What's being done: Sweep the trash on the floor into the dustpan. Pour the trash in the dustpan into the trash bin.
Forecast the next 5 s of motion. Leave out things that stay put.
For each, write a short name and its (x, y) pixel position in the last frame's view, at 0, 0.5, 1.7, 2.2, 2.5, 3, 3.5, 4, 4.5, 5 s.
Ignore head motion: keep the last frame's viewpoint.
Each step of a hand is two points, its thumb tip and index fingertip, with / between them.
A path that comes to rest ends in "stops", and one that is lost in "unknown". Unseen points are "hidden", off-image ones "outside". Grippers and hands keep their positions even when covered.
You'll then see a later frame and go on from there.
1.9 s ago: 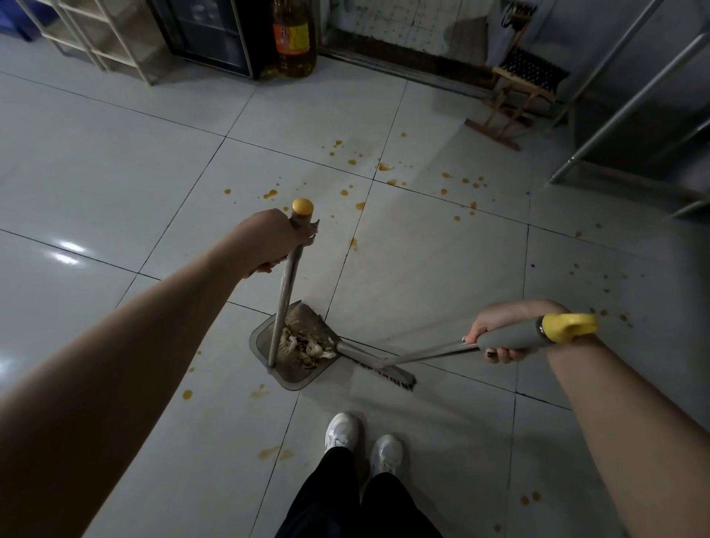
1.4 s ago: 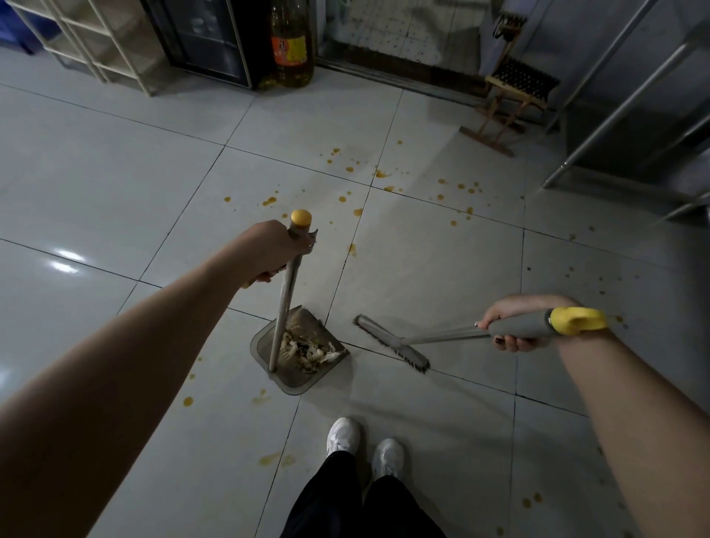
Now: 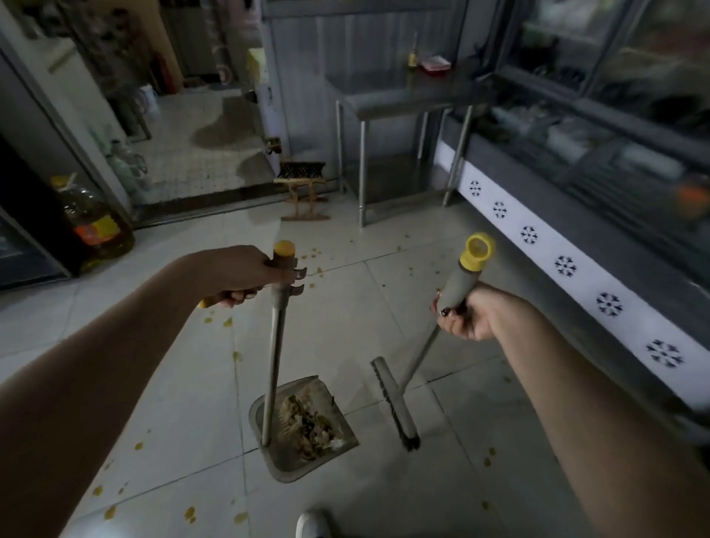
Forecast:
grey broom with yellow loop tip: (430, 339) (697, 449) outside hidden outside outside outside outside outside outside
long-handled grey dustpan: (280, 405) (505, 425) outside outside outside outside outside outside outside outside
pile of food scraps: (309, 428) (539, 467) outside outside outside outside outside outside outside outside
left hand: (299, 273)/(260, 288) (550, 275)/(510, 287) outside outside outside outside outside outside outside outside
right hand: (438, 301)/(439, 309) outside outside unknown

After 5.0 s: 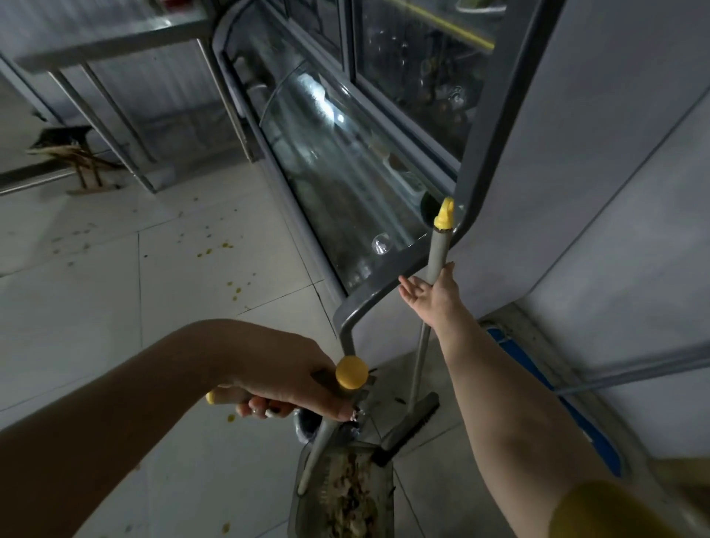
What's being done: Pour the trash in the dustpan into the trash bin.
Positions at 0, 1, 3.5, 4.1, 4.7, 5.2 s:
grey broom with yellow loop tip: (425, 333) (413, 343) (387, 348) stops
long-handled grey dustpan: (322, 466) (323, 445) (278, 464) outside outside outside
pile of food scraps: (351, 496) (353, 469) (307, 475) outside outside outside
left hand: (357, 415)/(322, 417) (353, 389)/(323, 402) (295, 417)/(274, 425) (285, 481)/(254, 509) outside outside
right hand: (445, 260)/(416, 276) (423, 275)/(401, 291) (376, 289)/(372, 302) (360, 354)/(354, 363) outside outside

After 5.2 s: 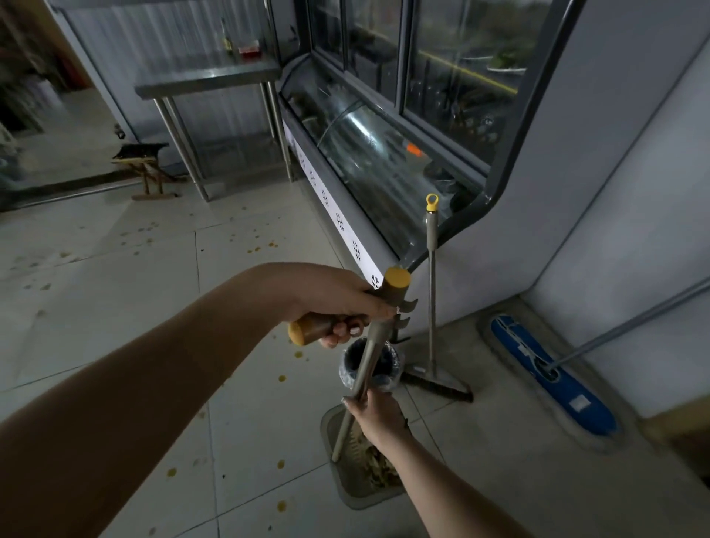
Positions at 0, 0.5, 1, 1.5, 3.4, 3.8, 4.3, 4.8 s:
long-handled grey dustpan: (347, 433) (362, 440) (396, 433) (395, 439) (270, 288) (273, 275) (282, 265) (272, 261)
pile of food scraps: (379, 468) (398, 466) (434, 454) (432, 454) (286, 283) (289, 269) (300, 261) (294, 257)
left hand: (393, 314)/(369, 323) (401, 281)/(388, 310) (394, 333)/(394, 328) (407, 299)/(409, 307) (260, 205)/(261, 213) (263, 204)/(263, 208) (271, 201)/(270, 205) (256, 208)/(254, 205)
right hand: (343, 395)/(352, 389) (352, 393)/(360, 397) (376, 376)/(379, 370) (370, 370)/(376, 371) (284, 270)/(284, 275) (289, 269)/(285, 268) (290, 262)/(286, 259) (275, 261)/(274, 259)

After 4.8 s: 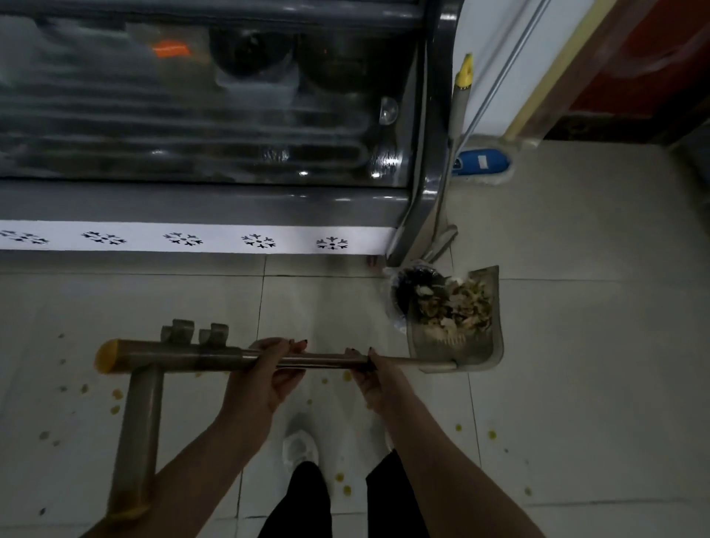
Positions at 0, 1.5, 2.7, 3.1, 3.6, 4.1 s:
long-handled grey dustpan: (430, 349) (412, 349) (427, 312) (430, 311) (423, 306) (420, 297)
pile of food scraps: (454, 306) (411, 304) (415, 294) (420, 294) (412, 291) (408, 292)
left hand: (288, 344)/(289, 345) (248, 380)/(245, 378) (277, 312)/(283, 312) (269, 314)/(274, 313) (266, 305)/(270, 307) (255, 307)/(257, 312)
right hand: (365, 351)/(360, 352) (336, 371)/(332, 369) (359, 313)/(362, 319) (355, 314)/(355, 322) (354, 309)/(354, 315) (345, 307)/(345, 313)

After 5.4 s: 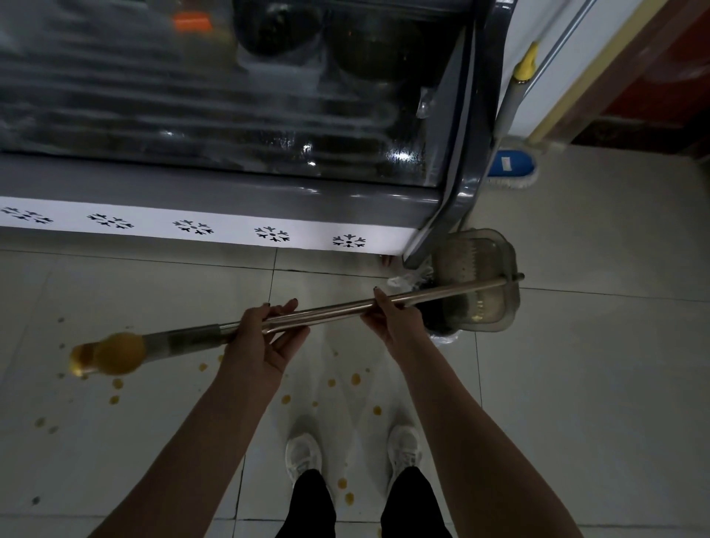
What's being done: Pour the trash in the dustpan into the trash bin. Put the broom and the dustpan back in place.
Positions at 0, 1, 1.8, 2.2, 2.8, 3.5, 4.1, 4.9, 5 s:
long-handled grey dustpan: (455, 288) (460, 307) (502, 330) (628, 395) outside outside outside outside (702, 52)
left hand: (274, 302)/(277, 312) (285, 312)/(286, 319) (351, 266)/(356, 272) (525, 221)/(540, 232) outside outside outside outside outside
right hand: (372, 293)/(375, 302) (380, 308)/(384, 317) (433, 299)/(427, 298) (520, 306)/(509, 307) outside outside outside (661, 61)/(656, 66) (637, 58)/(638, 62)

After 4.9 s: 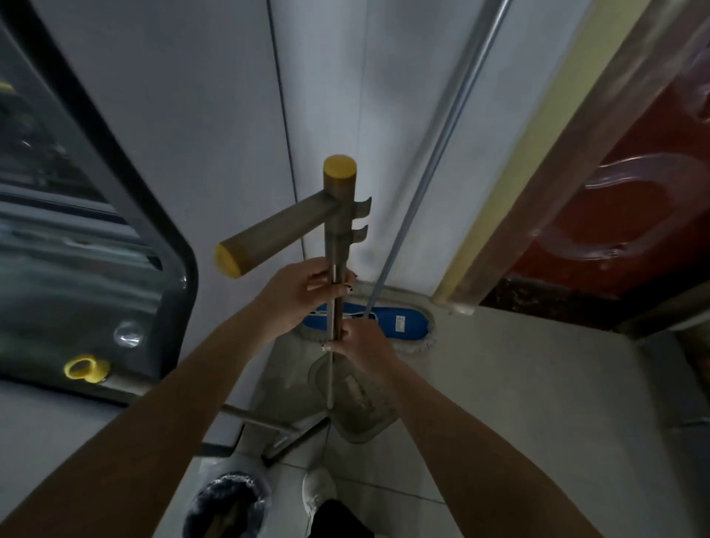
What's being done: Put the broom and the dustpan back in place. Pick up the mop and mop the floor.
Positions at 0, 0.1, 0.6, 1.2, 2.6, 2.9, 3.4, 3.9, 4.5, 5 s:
long-handled grey dustpan: (342, 383) (336, 373) (314, 354) (307, 349) (286, 383) (298, 391) (298, 385) (302, 377) (296, 370) (296, 370)
left hand: (354, 291)/(354, 276) (337, 271)/(339, 260) (308, 252)/(315, 239) (305, 257)/(304, 250) (255, 305)/(258, 296) (272, 316)/(272, 307) (268, 311)/(272, 302) (270, 322)/(268, 312) (331, 287)/(334, 281) (469, 189)/(456, 180)
right hand: (320, 347)/(331, 344) (312, 333)/(323, 332) (293, 298)/(301, 298) (289, 292)/(293, 292) (262, 336)/(268, 334) (272, 344)/(276, 342) (272, 337)/(276, 335) (277, 328)/(285, 321) (349, 287)/(356, 278) (501, 195)/(504, 183)

